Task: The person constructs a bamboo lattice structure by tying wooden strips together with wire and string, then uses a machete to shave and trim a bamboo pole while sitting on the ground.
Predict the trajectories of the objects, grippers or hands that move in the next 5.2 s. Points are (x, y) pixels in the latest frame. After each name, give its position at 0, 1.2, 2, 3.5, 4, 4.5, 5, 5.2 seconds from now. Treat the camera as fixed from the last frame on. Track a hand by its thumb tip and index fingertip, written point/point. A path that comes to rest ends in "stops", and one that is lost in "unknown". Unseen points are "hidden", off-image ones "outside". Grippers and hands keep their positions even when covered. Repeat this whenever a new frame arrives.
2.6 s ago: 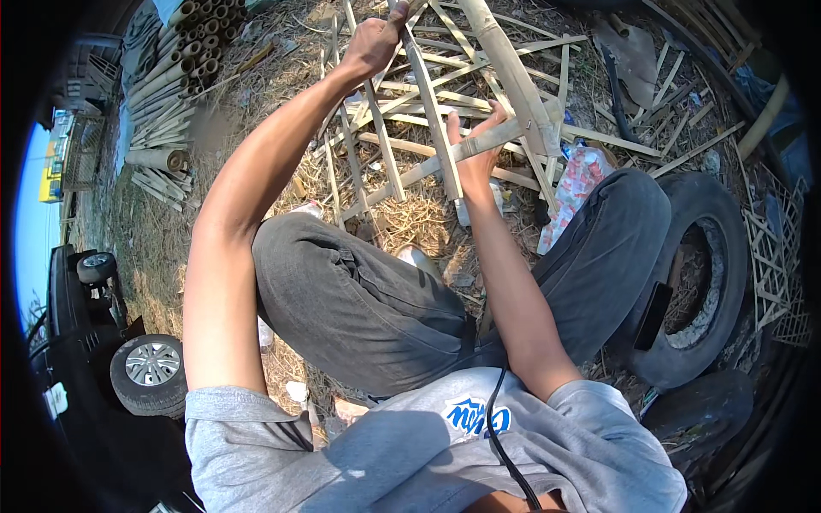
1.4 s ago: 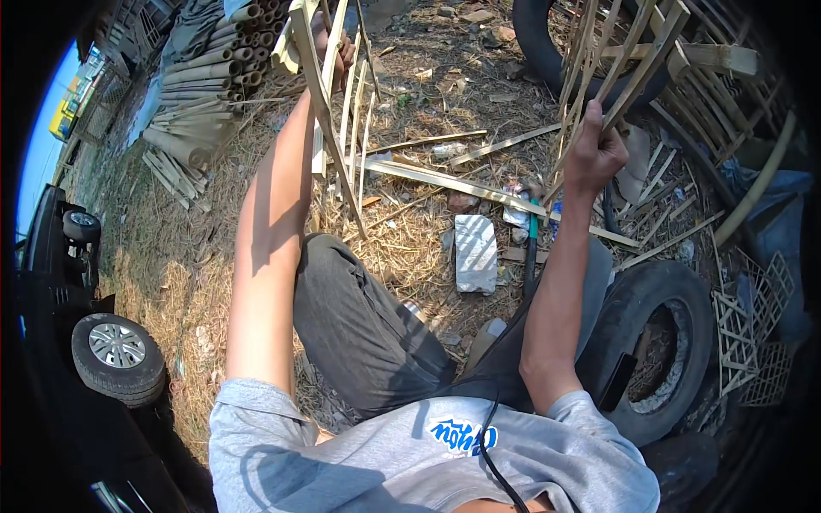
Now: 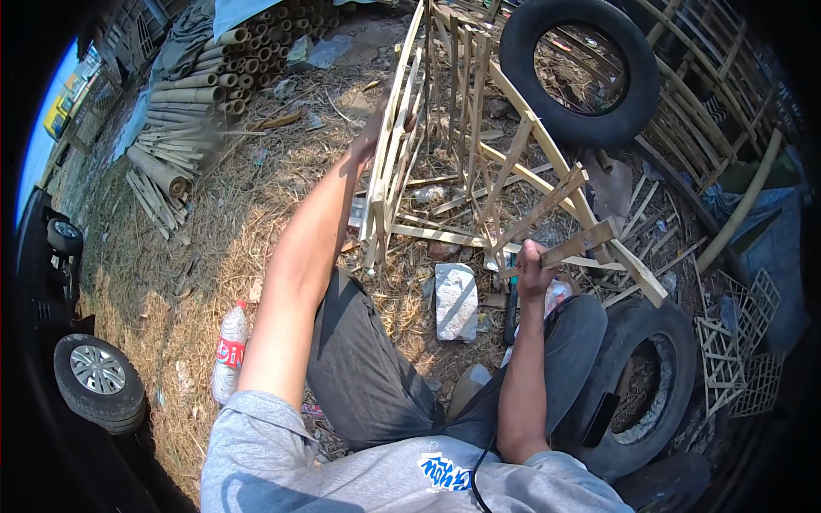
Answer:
small rectangular bamboo lattice panel: (398, 135) (397, 173) (400, 124) (413, 123) (414, 138) (424, 144) (439, 150) (457, 137)
large bamboo lattice panel with long rails: (520, 147) (525, 164) (525, 164) (535, 142) (542, 151) (549, 160) (533, 162) (574, 175)
left hand: (385, 83)/(409, 106) (315, 89)/(367, 97) (379, 205)/(368, 200) (405, 201)/(391, 220) (417, 208)/(393, 225) (289, 198)/(417, 197) (464, 197)/(462, 221) (482, 189)/(490, 220)
right hand: (531, 243)/(526, 265) (534, 228)/(595, 236) (466, 224)/(522, 211) (518, 189)/(512, 186) (523, 191)/(521, 187) (521, 190)/(518, 190) (673, 114)/(677, 120) (645, 163)/(655, 175)

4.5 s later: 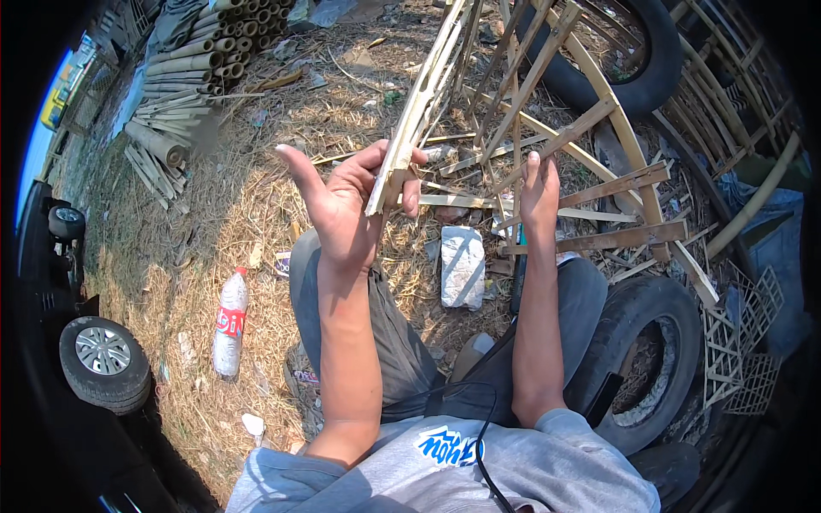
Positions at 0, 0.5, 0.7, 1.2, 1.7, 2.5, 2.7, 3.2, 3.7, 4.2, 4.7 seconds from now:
small rectangular bamboo lattice panel: (427, 96) (445, 104) (465, 91) (436, 77) (421, 80) (394, 88) (404, 104) (401, 124) (412, 132) (408, 139) (413, 147)
large bamboo lattice panel with long rails: (564, 122) (552, 120) (590, 141) (582, 132) (549, 112) (545, 62) (522, 80) (506, 113) (518, 113) (520, 109) (563, 128)
left hand: (269, 159)/(417, 155) (472, 156)/(469, 183) (493, 147)/(501, 183) (506, 166)/(503, 185) (456, 155)/(468, 169) (476, 209)/(462, 190) (478, 215)/(460, 201) (457, 167)/(452, 184) (461, 128)/(469, 156) (461, 129)/(473, 137) (449, 157)/(453, 169)
right hand: (534, 152)/(530, 152) (709, 89)/(707, 97) (666, 136)/(675, 151) (638, 106)/(624, 142) (604, 82)/(566, 128) (503, 154)/(489, 167) (487, 166)/(479, 177) (479, 199)/(472, 211) (494, 197)/(481, 208) (549, 118)/(556, 109) (606, 61)/(601, 63)

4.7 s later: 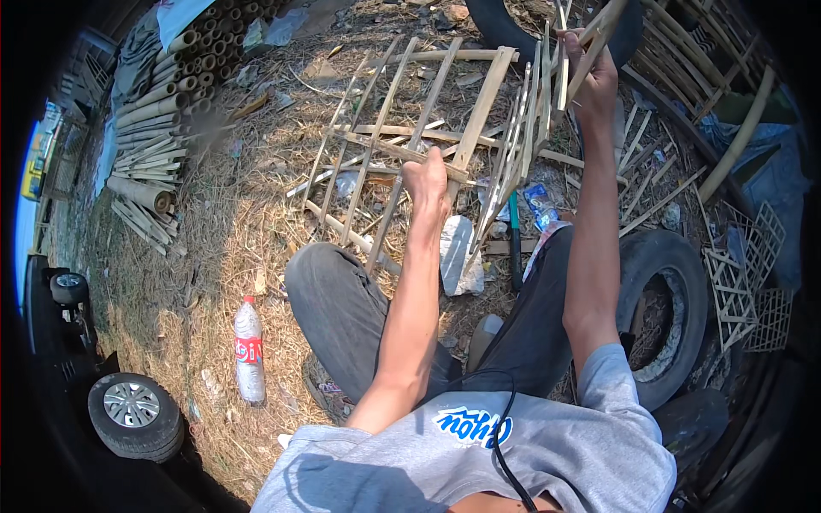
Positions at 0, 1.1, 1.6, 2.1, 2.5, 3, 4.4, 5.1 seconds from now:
small rectangular bamboo lattice panel: (398, 147) (350, 122) (353, 126) (351, 134) (357, 134) (337, 135) (362, 151) (362, 117)
large bamboo lattice panel with long rails: (539, 109) (500, 95) (487, 109) (482, 132) (485, 140) (473, 157) (470, 153) (495, 96)
left hand: (434, 153)/(440, 164) (397, 167)/(396, 166) (389, 172)/(381, 169) (386, 168)/(384, 166) (386, 161)/(382, 161) (359, 152)/(367, 159) (396, 165)/(391, 161) (401, 163)/(405, 165)
right hand: (570, 37)/(567, 39) (511, 65)/(511, 64) (488, 67)/(490, 69) (484, 123)/(530, 82) (460, 171)/(494, 120) (461, 162)/(468, 133) (417, 213)/(452, 153) (420, 185)/(451, 156)

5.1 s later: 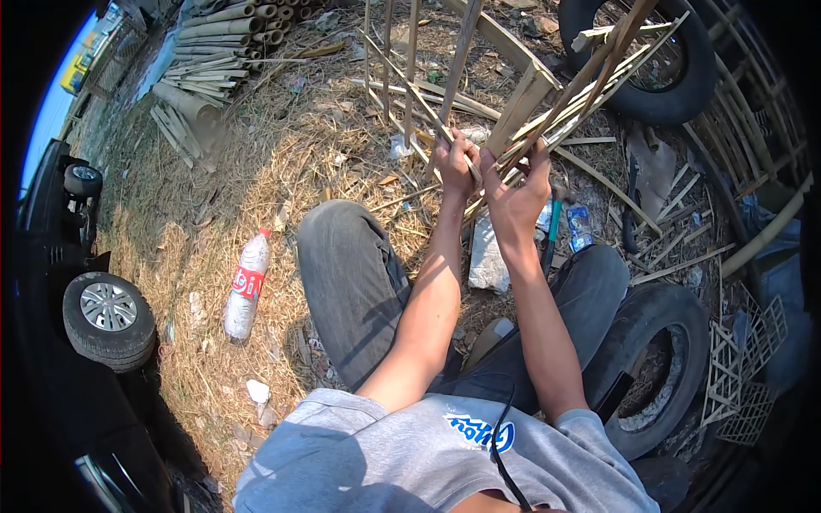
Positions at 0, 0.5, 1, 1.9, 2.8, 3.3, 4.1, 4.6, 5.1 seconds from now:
small rectangular bamboo lattice panel: (436, 83) (449, 73) (430, 117) (434, 129) (441, 92) (431, 96) (462, 73) (445, 63) (460, 63)
large bamboo lattice panel with long rails: (577, 96) (587, 88) (529, 142) (528, 159) (591, 108) (576, 117) (577, 119) (561, 114) (566, 114)
left hand: (462, 138)/(465, 142) (466, 143)/(472, 159) (459, 151)/(452, 161) (447, 154)/(454, 165) (471, 165)/(447, 159) (469, 169)/(457, 167) (503, 126)/(530, 129) (518, 164)/(500, 156) (537, 172)/(507, 151)
right hand: (484, 158)/(520, 140) (499, 153)/(520, 142) (508, 158)/(520, 135) (521, 158)/(535, 130) (476, 172)/(536, 154) (477, 166)/(537, 155) (481, 182)/(534, 165) (462, 200)/(517, 168) (463, 201)/(516, 173)

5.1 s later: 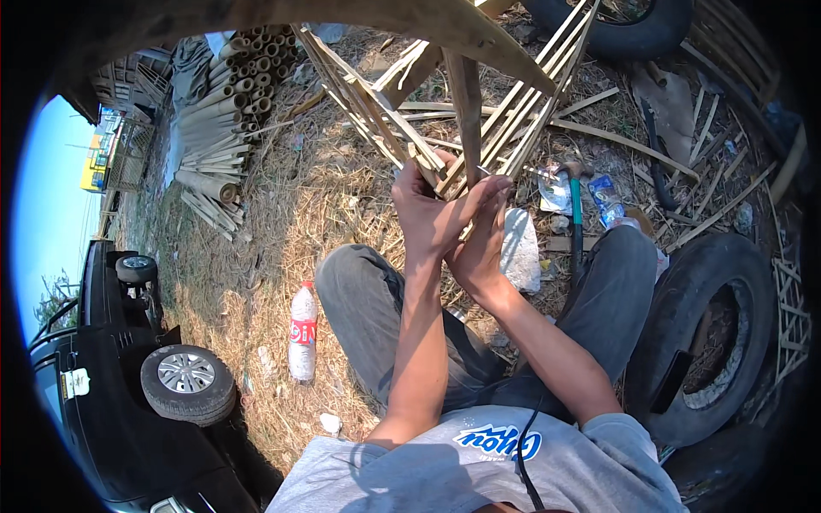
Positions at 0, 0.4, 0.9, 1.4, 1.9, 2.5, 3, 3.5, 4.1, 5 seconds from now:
small rectangular bamboo lattice panel: (372, 103) (372, 118) (362, 122) (367, 128) (337, 99) (369, 79) (378, 93) (380, 97) (376, 126) (373, 149)
large bamboo lattice panel with long rails: (513, 96) (527, 96) (542, 69) (546, 72) (502, 51) (460, 59) (458, 77) (459, 90) (471, 38) (480, 37)
left hand: (495, 178)/(458, 166) (495, 167)/(466, 169) (495, 169)/(470, 172) (498, 168)/(470, 171) (480, 152)/(452, 152) (446, 132)/(427, 137) (444, 131)/(429, 131) (445, 130)/(439, 135) (462, 130)/(442, 148) (465, 131)/(436, 123)
right hand: (445, 224)/(483, 182) (465, 218)/(487, 179) (461, 218)/(482, 181) (455, 203)/(473, 169) (442, 181)/(460, 145) (415, 180)/(440, 133) (422, 182)/(433, 142) (418, 179)/(424, 146) (464, 183)/(461, 167) (472, 159)/(469, 146)

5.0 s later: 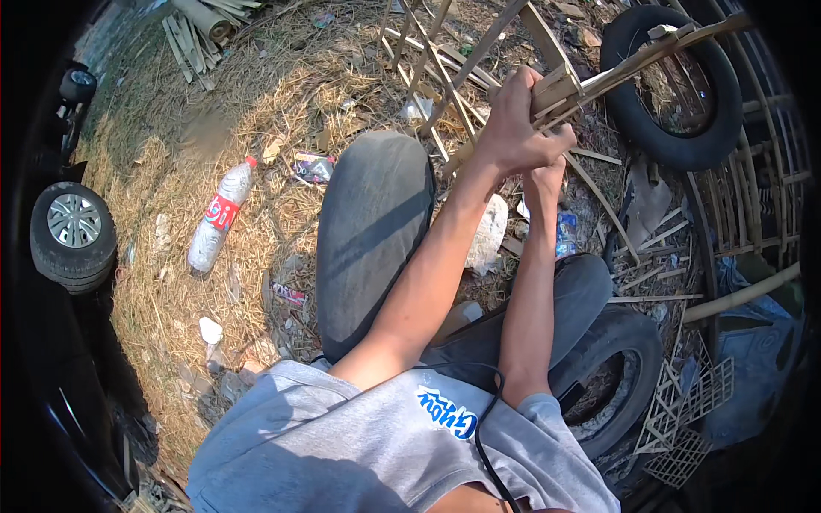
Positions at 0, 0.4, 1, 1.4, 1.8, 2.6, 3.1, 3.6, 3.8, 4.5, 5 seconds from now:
small rectangular bamboo lattice panel: (468, 71) (473, 56) (476, 58) (481, 62) (483, 57) (476, 81) (461, 53) (481, 56) (469, 53) (486, 41) (501, 50)
large bamboo lattice panel with long rails: (616, 74) (570, 97) (562, 105) (559, 107) (578, 97) (554, 119) (626, 84) (636, 92) (626, 82) (578, 103) (558, 116)
left hand: (561, 120)/(543, 96) (536, 95)/(535, 78) (539, 99)/(535, 81) (537, 99)/(534, 81) (551, 105)/(542, 82) (541, 100)/(551, 92) (575, 136)/(552, 94) (574, 138)/(557, 96) (562, 131)/(554, 108) (538, 97)/(545, 86) (526, 87)/(540, 85)

